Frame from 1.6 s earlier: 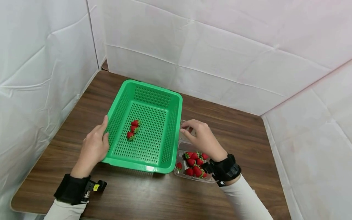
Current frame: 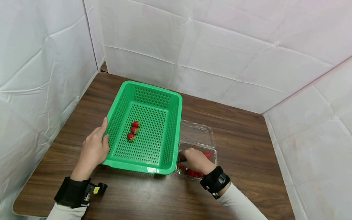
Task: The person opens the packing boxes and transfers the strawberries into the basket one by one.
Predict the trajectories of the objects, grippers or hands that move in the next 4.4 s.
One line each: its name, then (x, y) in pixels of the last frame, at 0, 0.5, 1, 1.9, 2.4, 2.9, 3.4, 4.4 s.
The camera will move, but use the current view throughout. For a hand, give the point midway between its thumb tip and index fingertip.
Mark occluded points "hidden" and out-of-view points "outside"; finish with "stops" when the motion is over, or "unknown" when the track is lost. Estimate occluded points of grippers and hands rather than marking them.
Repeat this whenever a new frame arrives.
red strawberry: (180, 167) (181, 164) (183, 161) (189, 144) (178, 133) (163, 125) (153, 118) (144, 117)
right hand: (181, 162) (184, 165) (181, 161) (186, 145) (176, 133) (161, 124) (153, 119) (145, 118)

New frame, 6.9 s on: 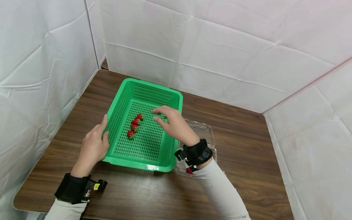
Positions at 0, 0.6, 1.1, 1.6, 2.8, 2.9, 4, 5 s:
red strawberry: hidden (188, 154) (188, 154) (189, 153) (187, 149) (187, 147) (155, 131) (140, 134)
right hand: (154, 116) (181, 131) (189, 148) (189, 152) (185, 149) (184, 147) (156, 132) (139, 123)

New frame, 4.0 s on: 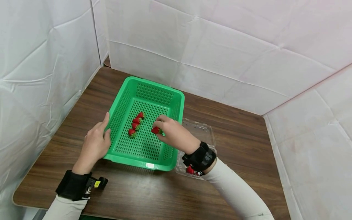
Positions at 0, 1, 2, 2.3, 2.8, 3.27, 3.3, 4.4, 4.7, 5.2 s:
red strawberry: (157, 131) (141, 133) hidden hidden hidden (141, 134) stops
right hand: (158, 132) (140, 122) (138, 127) (140, 130) (139, 129) (143, 127) (143, 127) (176, 135) (185, 140) (195, 148)

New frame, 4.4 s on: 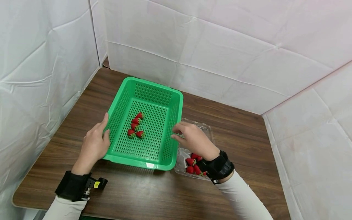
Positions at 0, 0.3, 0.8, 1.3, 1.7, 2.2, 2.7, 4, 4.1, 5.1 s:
red strawberry: (190, 161) (190, 161) (190, 161) (190, 161) (190, 161) (188, 160) (188, 160) (178, 136) (177, 136) (165, 131)
right hand: (174, 135) (183, 139) (194, 148) (198, 160) (192, 160) (190, 161) (190, 161) (179, 137) (178, 137) (166, 132)

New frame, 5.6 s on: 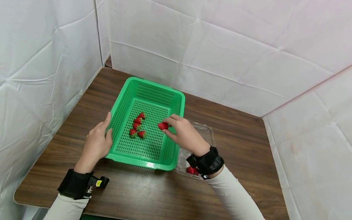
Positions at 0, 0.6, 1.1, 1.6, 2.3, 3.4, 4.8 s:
red strawberry: (163, 126) (155, 120) (148, 123) (147, 125) (144, 128) stops
right hand: (164, 128) (157, 123) (150, 126) (152, 126) (150, 124) (147, 124) (177, 131)

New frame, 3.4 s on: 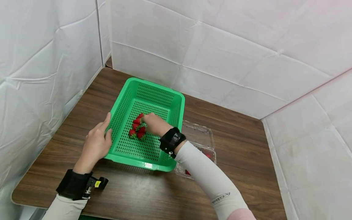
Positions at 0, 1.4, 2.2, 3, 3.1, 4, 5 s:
red strawberry: (188, 172) (188, 172) (188, 172) (188, 172) (188, 172) (184, 166) (187, 156)
right hand: (147, 125) (176, 132) (190, 158) (190, 168) (190, 169) (185, 165) (188, 157)

